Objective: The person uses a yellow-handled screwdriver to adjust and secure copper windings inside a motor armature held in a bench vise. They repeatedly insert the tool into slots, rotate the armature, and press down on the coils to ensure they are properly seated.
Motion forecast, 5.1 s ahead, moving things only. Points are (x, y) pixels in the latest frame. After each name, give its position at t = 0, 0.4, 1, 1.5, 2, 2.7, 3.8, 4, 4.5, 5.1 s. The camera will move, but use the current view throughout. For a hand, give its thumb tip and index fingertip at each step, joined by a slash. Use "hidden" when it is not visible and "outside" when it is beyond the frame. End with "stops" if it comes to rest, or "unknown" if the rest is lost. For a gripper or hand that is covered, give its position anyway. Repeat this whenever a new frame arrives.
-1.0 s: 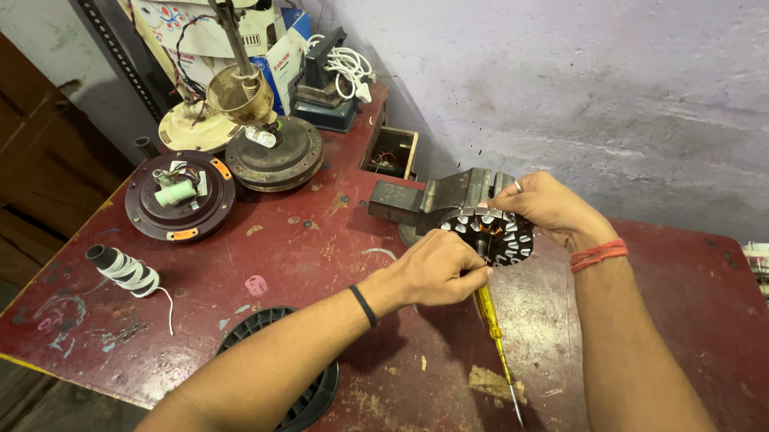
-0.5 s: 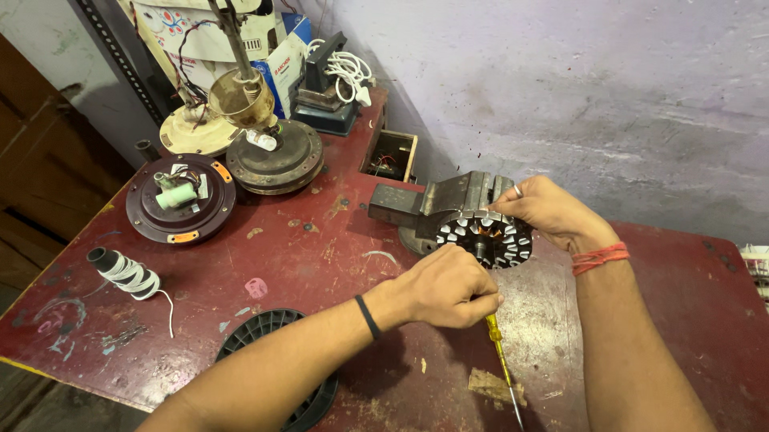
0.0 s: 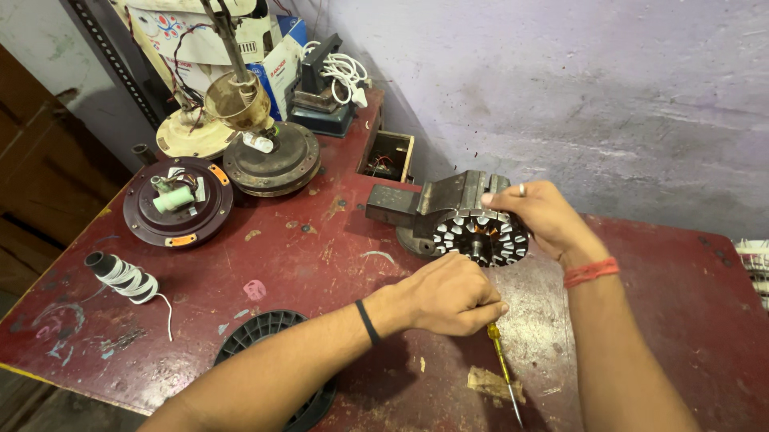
thin copper wire: (494, 266) (493, 278) (489, 281) (484, 283) (483, 279) (487, 284) (484, 255) (488, 271) (485, 258) (483, 222)
left hand: (504, 310)/(467, 314) (493, 314)/(464, 316) (489, 315)/(465, 315) (488, 320)/(462, 319) (485, 323)/(464, 326) (484, 329)/(450, 328) (498, 325)/(472, 324) (483, 277)/(482, 276) (479, 256)/(474, 250) (473, 239)/(463, 238)
right hand: (488, 201)/(492, 214) (487, 229)/(500, 193) (486, 233)/(502, 204) (481, 231)/(501, 210) (483, 235)/(508, 211) (496, 231)/(515, 208) (486, 269)/(480, 262) (486, 285)/(480, 271) (503, 271)/(494, 259) (502, 207)/(499, 204)

